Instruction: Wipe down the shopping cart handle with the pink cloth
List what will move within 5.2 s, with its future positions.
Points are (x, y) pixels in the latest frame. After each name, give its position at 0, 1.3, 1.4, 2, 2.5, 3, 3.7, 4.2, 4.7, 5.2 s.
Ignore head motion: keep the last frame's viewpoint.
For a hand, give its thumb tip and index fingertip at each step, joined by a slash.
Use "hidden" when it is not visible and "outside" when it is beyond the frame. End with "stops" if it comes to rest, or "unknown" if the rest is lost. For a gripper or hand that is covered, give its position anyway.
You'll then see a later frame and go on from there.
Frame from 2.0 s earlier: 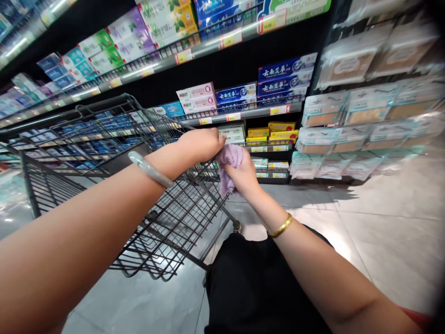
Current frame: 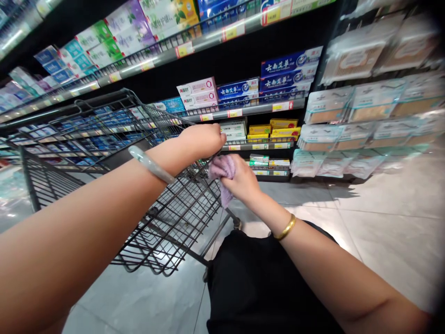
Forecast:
pink cloth: (223, 173) (229, 173) (234, 169) (227, 175) (221, 181) (218, 176) (212, 175) (215, 167) (221, 151) (203, 164)
black wire shopping cart: (136, 182) (136, 182) (135, 182) (136, 182) (135, 181) (135, 182) (133, 180) (131, 179) (126, 177) (124, 178)
right hand: (224, 177)/(223, 162) (230, 177)/(228, 161) (234, 172)/(234, 158) (228, 180)/(226, 164) (225, 183)/(222, 167) (222, 180)/(219, 164) (215, 178)/(212, 159) (217, 174)/(217, 154) (221, 160)/(223, 136) (218, 171)/(209, 150)

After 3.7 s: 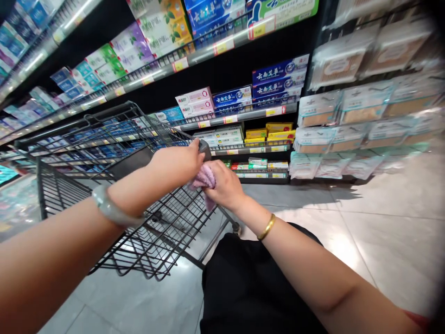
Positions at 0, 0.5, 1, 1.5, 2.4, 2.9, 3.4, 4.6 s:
pink cloth: (204, 180) (207, 172) (211, 158) (194, 171) (202, 181) (207, 180) (213, 178) (213, 182)
black wire shopping cart: (131, 187) (128, 186) (124, 186) (122, 186) (125, 185) stops
right hand: (208, 183)/(204, 165) (209, 180)/(209, 161) (211, 167)/(212, 145) (208, 176)/(199, 158) (210, 188)/(202, 172) (213, 187)/(206, 171) (215, 186)/(210, 171) (214, 187)/(212, 173)

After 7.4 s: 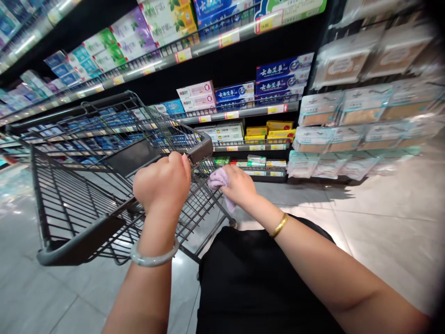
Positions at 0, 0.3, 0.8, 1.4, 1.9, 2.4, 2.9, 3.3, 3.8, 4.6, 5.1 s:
pink cloth: (220, 182) (218, 186) (220, 188) (219, 200) (218, 199) (193, 185) (165, 175) (175, 189) (181, 190) (191, 192) (202, 184)
black wire shopping cart: (125, 176) (126, 176) (124, 177) (124, 177) (125, 177) (123, 178) (121, 178) (115, 180) (121, 177) stops
left hand: (184, 157)/(176, 169) (184, 157)/(176, 169) (184, 157)/(176, 169) (183, 158)/(176, 169) (184, 158)/(176, 168) (155, 176)/(148, 195) (151, 181)/(148, 196) (153, 176)/(149, 194) (154, 173)/(148, 191) stops
right hand: (223, 187)/(219, 174) (220, 190)/(217, 178) (223, 191)/(222, 181) (221, 199)/(220, 190) (216, 204)/(217, 194) (198, 185)/(198, 172) (181, 177)/(171, 155) (194, 190)/(176, 180) (199, 192)/(176, 182) (205, 196)/(187, 185) (211, 193)/(196, 180)

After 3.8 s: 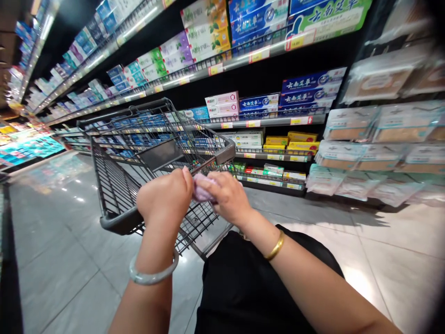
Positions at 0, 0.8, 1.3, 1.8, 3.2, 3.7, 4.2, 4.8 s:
pink cloth: (202, 188) (210, 191) (221, 186) (218, 192) (228, 206) (227, 201) (223, 191) (211, 168)
black wire shopping cart: (159, 170) (158, 171) (158, 171) (158, 171) (158, 171) (159, 169) (163, 164) (170, 160)
left hand: (184, 170)/(176, 185) (184, 170)/(176, 185) (186, 170)/(177, 184) (185, 170)/(177, 185) (192, 166)/(182, 180) (203, 158)/(193, 170) (207, 159)/(201, 165) (189, 173)/(180, 183)
right hand: (217, 193)/(200, 180) (223, 197)/(207, 185) (228, 195)/(216, 181) (230, 197)/(217, 186) (235, 204)/(227, 199) (234, 203)/(229, 196) (227, 195)/(225, 187) (216, 174)/(213, 156)

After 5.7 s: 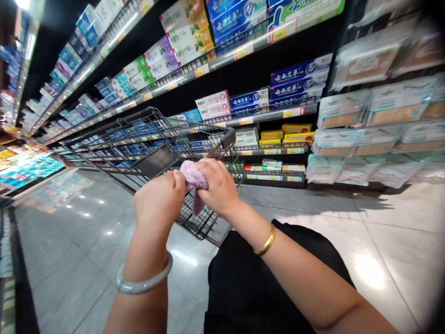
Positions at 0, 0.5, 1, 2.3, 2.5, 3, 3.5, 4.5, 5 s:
pink cloth: (193, 178) (218, 168) (223, 166) (246, 152) (252, 155) (254, 161) (253, 158) (257, 166) (256, 165)
black wire shopping cart: (159, 169) (160, 166) (167, 159) (188, 159) (189, 159) (189, 159) (188, 159) (183, 163) (184, 162)
left hand: (176, 174)/(175, 187) (194, 167)/(194, 170) (205, 161)/(197, 171) (233, 151)/(222, 160) (236, 150)/(226, 160) (239, 149)/(229, 160) stops
right hand: (206, 184)/(195, 166) (220, 175)/(218, 159) (224, 169)/(227, 157) (253, 159)/(249, 137) (258, 160)/(249, 143) (253, 161)/(254, 146) (255, 160)/(251, 146) (256, 170)/(254, 161) (258, 169)/(254, 157)

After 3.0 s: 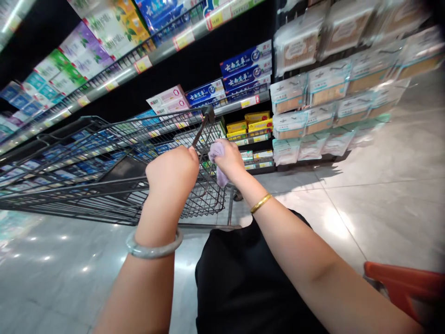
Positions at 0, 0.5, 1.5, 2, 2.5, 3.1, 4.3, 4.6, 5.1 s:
pink cloth: (218, 157) (215, 155) (222, 162) (221, 161) (224, 165) (218, 158) (199, 147) (204, 155) (216, 144)
black wire shopping cart: (131, 172) (130, 172) (124, 178) (125, 176) (124, 175) (126, 174) (124, 172) (122, 173) (127, 178)
left hand: (191, 149)/(186, 162) (192, 149)/(186, 160) (194, 148)/(188, 159) (193, 148)/(187, 159) (192, 148)/(187, 159) (192, 148)/(187, 160) (175, 152)/(172, 171) (174, 152)/(173, 172) (187, 153)/(186, 156)
right hand: (216, 158)/(214, 142) (217, 156)/(211, 143) (222, 166)/(219, 157) (223, 164)/(218, 153) (222, 163)/(222, 153) (216, 158)/(213, 147) (204, 150)/(198, 134) (204, 156)/(200, 143) (212, 146)/(210, 134)

